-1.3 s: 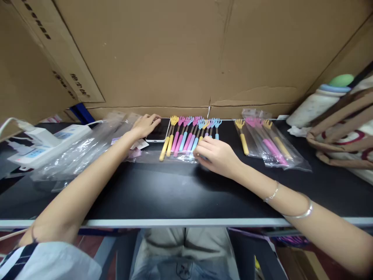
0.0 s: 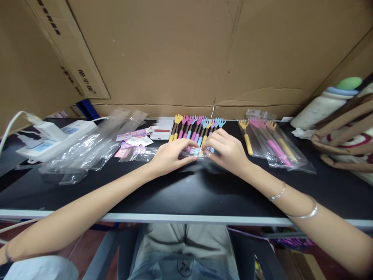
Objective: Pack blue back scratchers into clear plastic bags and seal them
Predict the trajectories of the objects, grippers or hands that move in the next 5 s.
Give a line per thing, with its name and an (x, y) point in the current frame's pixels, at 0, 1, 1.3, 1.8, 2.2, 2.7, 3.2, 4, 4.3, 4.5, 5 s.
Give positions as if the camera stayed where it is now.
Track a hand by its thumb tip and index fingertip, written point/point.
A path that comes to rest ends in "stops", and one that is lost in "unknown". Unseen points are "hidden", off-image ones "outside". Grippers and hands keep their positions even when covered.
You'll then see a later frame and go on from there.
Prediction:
blue back scratcher: (220, 131) (222, 137) (227, 137) (239, 128) (247, 107) (238, 111) (251, 114) (262, 116) (255, 121) (253, 122) (244, 128)
clear plastic bag: (170, 154) (179, 151) (179, 153) (180, 153) (180, 153) (180, 149) (182, 151) (183, 150) (182, 148) stops
left hand: (197, 158)/(196, 148) (193, 156)/(194, 145) (194, 158)/(193, 146) (193, 157)/(193, 146) (192, 158)/(193, 145) (191, 156)/(192, 140) (192, 159)/(194, 145) (192, 157)/(196, 145) (193, 155)/(195, 144) stops
right hand: (205, 147)/(205, 151) (219, 143)/(221, 143) (227, 144)/(226, 141) (242, 134)/(238, 131) (253, 114)/(249, 109) (243, 125)/(236, 119) (243, 121)/(250, 128) (253, 117)/(255, 128) (247, 122)/(249, 133) (245, 123)/(243, 132) (237, 130)/(235, 138)

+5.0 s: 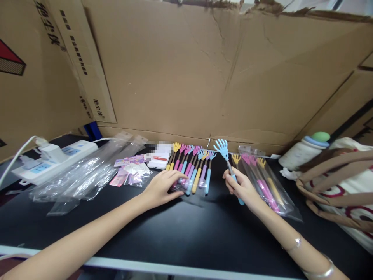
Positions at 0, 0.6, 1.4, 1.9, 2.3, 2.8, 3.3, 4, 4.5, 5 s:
blue back scratcher: (231, 172) (232, 170) (217, 187) (212, 189) (205, 190) (202, 191) (200, 192) (203, 185) (199, 189) (197, 192)
clear plastic bag: (173, 181) (173, 184) (173, 180) (172, 183) (172, 187) (173, 187) (173, 188) (172, 180) (175, 185) (176, 190)
left hand: (183, 191)/(186, 179) (182, 194)/(187, 180) (181, 187)/(184, 175) (181, 191)/(186, 178) (181, 194)/(187, 182) (184, 197)/(190, 184) (184, 197)/(190, 185) (175, 191)/(180, 171) (179, 194)/(183, 178) (180, 194)/(187, 185)
right hand: (225, 173)/(224, 178) (230, 170)/(225, 172) (222, 194)/(222, 193) (219, 196)/(218, 194) (213, 194)/(211, 194) (210, 195)/(208, 192) (209, 197)/(208, 190) (214, 191)/(214, 187) (211, 193)/(211, 191) (210, 196)/(208, 191)

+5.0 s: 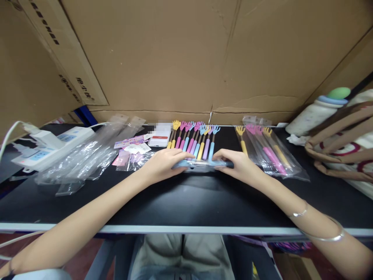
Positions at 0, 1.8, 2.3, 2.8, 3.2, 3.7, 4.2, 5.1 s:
blue back scratcher: (203, 163) (206, 167) (206, 167) (206, 168) (206, 168) (201, 167) (198, 164) (198, 151)
clear plastic bag: (181, 163) (181, 164) (181, 164) (181, 164) (181, 166) (180, 164) (181, 164) (180, 150)
left hand: (185, 166)/(192, 158) (182, 167)/(189, 161) (182, 167)/(189, 161) (182, 168)/(189, 162) (182, 168)/(189, 163) (180, 165)/(187, 160) (181, 166)/(188, 161) (177, 155)/(180, 142)

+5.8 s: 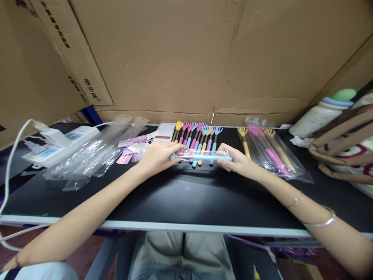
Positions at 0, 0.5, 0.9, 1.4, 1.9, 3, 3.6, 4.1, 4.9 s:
blue back scratcher: (199, 156) (196, 154) (191, 160) (190, 160) (189, 159) (205, 146) (197, 149) stops
clear plastic bag: (184, 155) (186, 152) (186, 159) (188, 163) (188, 160) (207, 155) (198, 157) (198, 157) (196, 153)
left hand: (180, 158)/(184, 150) (178, 154)/(180, 148) (178, 158)/(184, 154) (182, 162)/(186, 156) (185, 159)/(186, 154) (203, 145)/(201, 144) (194, 167)/(192, 159) (198, 179)/(194, 166) (196, 171)/(191, 169)
right hand: (215, 160)/(221, 158) (227, 153)/(217, 154) (219, 161)/(220, 158) (219, 161)/(209, 160) (217, 158)/(213, 158) (209, 170)/(206, 168) (199, 171)/(199, 170) (212, 173)/(203, 169) (206, 178)/(203, 179)

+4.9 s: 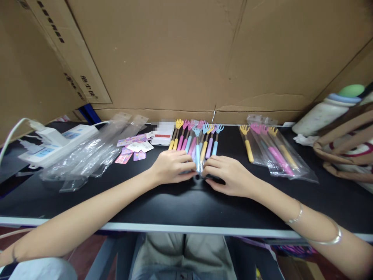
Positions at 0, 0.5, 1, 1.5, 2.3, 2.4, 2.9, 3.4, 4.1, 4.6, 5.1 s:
left hand: (198, 171)/(192, 169) (195, 163)/(187, 167) (194, 167)/(188, 169) (195, 165)/(188, 167) (190, 165)/(193, 160) (190, 165)/(193, 161) (190, 164)/(197, 159) (186, 163)/(195, 160) (189, 164)/(194, 161) (196, 172)/(195, 161) (195, 163)/(190, 163)
right hand: (207, 178)/(205, 179) (205, 165)/(207, 170) (204, 164)/(206, 168) (204, 161)/(206, 165) (201, 161)/(203, 160) (202, 161)/(203, 160) (204, 160)/(203, 160) (212, 162)/(205, 163) (207, 166)/(208, 167) (209, 159)/(210, 162) (206, 169)/(207, 162)

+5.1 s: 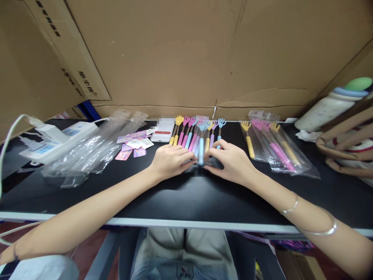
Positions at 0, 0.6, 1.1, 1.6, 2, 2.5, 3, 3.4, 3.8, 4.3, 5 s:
left hand: (195, 159)/(190, 159) (197, 164)/(192, 159) (195, 160)/(190, 162) (195, 159)/(191, 160) (197, 157)/(193, 158) (202, 166)/(208, 158) (200, 166)/(210, 157) (198, 159)/(201, 157) (199, 160)/(198, 159) (199, 160)/(199, 162) (198, 161)/(201, 164)
right hand: (207, 165)/(207, 158) (205, 160)/(208, 161) (205, 161)/(207, 161) (205, 162)/(207, 163) (200, 173)/(203, 167) (205, 156)/(203, 171) (203, 159)/(204, 167) (202, 162)/(204, 167) (202, 162)/(195, 157) (203, 163)/(197, 156) (202, 167)/(200, 152)

